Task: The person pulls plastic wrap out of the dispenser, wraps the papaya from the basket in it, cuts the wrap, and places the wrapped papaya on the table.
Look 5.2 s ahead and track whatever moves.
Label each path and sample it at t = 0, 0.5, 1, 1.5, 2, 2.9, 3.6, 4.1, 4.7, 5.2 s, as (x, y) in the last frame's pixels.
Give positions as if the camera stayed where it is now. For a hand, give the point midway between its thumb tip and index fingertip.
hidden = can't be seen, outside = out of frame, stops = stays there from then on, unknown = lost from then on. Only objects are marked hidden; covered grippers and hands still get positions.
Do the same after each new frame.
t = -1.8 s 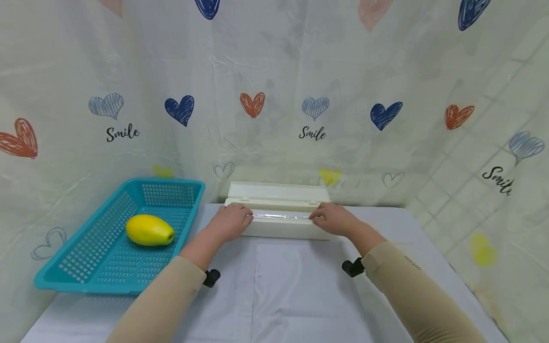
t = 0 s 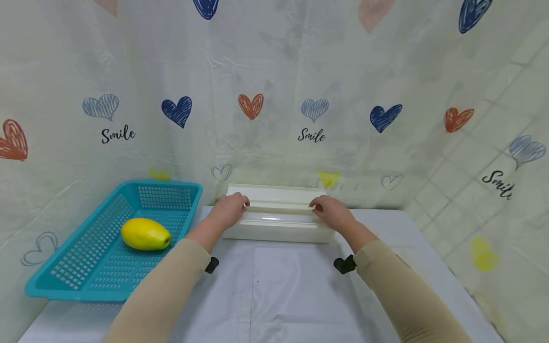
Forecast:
clear plastic wrap: (280, 216) (280, 216) (280, 215) (279, 212) (279, 208) (280, 202) (281, 197) (281, 191) (282, 187) (282, 185)
left hand: (254, 208) (254, 210) (252, 208) (251, 205) (250, 200) (249, 186) (248, 175) (247, 167) (248, 158) (246, 152)
right hand: (319, 211) (322, 214) (322, 213) (324, 208) (327, 201) (332, 186) (337, 177) (339, 168) (343, 160) (346, 156)

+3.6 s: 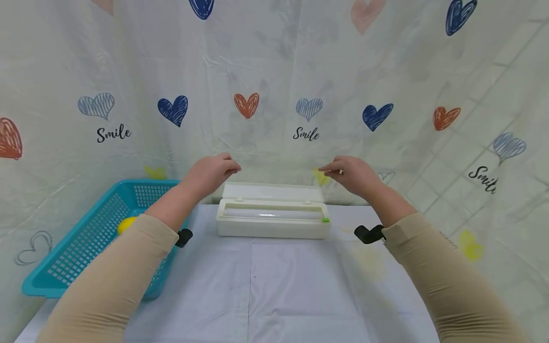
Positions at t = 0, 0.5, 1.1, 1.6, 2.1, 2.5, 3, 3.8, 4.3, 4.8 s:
clear plastic wrap: (277, 193) (277, 188) (278, 184) (278, 181) (280, 185) (282, 196) (282, 227) (278, 273) (276, 267) (276, 268)
left hand: (245, 173) (244, 165) (245, 156) (243, 150) (242, 160) (240, 181) (232, 239) (235, 319) (238, 323) (241, 320)
right hand: (331, 174) (333, 166) (337, 157) (340, 153) (349, 165) (358, 190) (360, 241) (343, 320) (336, 325) (331, 318)

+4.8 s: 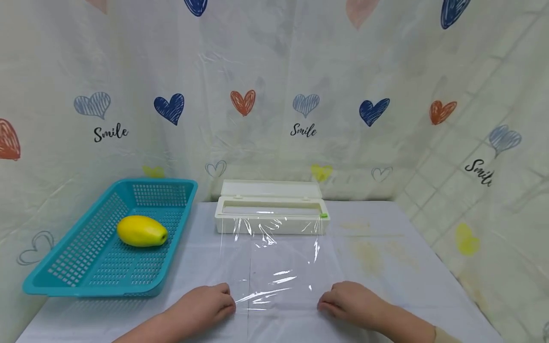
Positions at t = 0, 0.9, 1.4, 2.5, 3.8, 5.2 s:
yellow papaya: (142, 232) (142, 232) (142, 232) (142, 232) (148, 230) (154, 209)
left hand: (240, 315) (237, 313) (233, 301) (177, 219) (156, 229) (162, 206)
right hand: (329, 313) (328, 314) (333, 303) (332, 222) (330, 215) (330, 215)

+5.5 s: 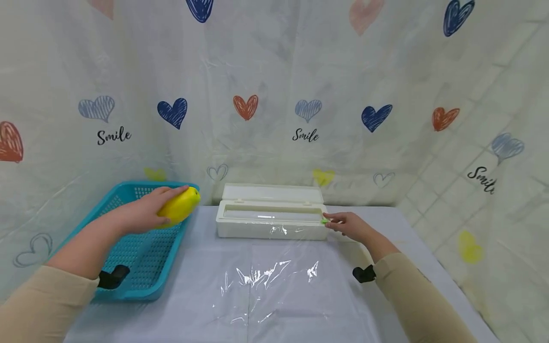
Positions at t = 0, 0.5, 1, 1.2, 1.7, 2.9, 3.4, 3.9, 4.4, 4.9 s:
yellow papaya: (178, 207) (236, 233) (268, 250) (272, 251) (273, 254) (267, 253) stops
clear plastic wrap: (269, 274) (269, 274) (269, 274) (269, 274) (269, 274) (269, 274) (269, 274) (276, 274) (276, 275) (275, 264)
left hand: (186, 205) (243, 233) (275, 251) (280, 252) (279, 253) (259, 275) (228, 314) (228, 316) (228, 310) (228, 281)
right hand: (332, 220) (333, 221) (332, 221) (332, 221) (332, 221) (334, 250) (333, 311) (334, 321) (335, 315) (337, 287)

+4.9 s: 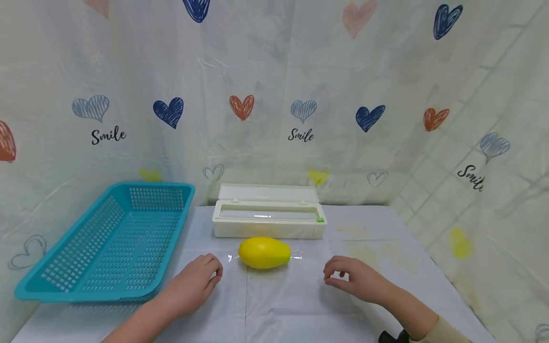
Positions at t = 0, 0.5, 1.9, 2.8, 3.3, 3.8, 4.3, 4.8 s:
clear plastic wrap: (274, 262) (273, 255) (272, 249) (272, 250) (271, 250) (271, 248) stops
left hand: (226, 280) (229, 258) (236, 250) (232, 245) (238, 240) (267, 262) (269, 257) (267, 256)
right hand: (333, 284) (330, 259) (319, 249) (326, 244) (322, 242) (293, 255) (280, 256) (281, 252)

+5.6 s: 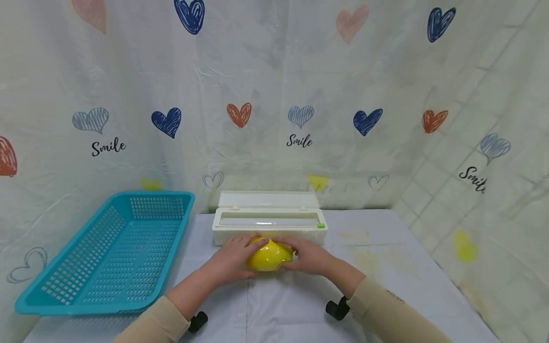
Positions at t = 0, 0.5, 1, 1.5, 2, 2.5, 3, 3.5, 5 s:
yellow papaya: (269, 255) (269, 252) (270, 247) (267, 243) (263, 237) (266, 231) (266, 228) (266, 225) (268, 194)
clear plastic wrap: (269, 252) (270, 249) (271, 245) (268, 240) (265, 236) (267, 229) (267, 226) (268, 223) (269, 203)
left hand: (270, 259) (271, 254) (271, 250) (271, 243) (263, 229) (270, 235) (268, 232) (268, 227) (271, 195)
right hand: (282, 255) (283, 250) (287, 242) (273, 248) (273, 241) (274, 230) (275, 224) (286, 229) (291, 196)

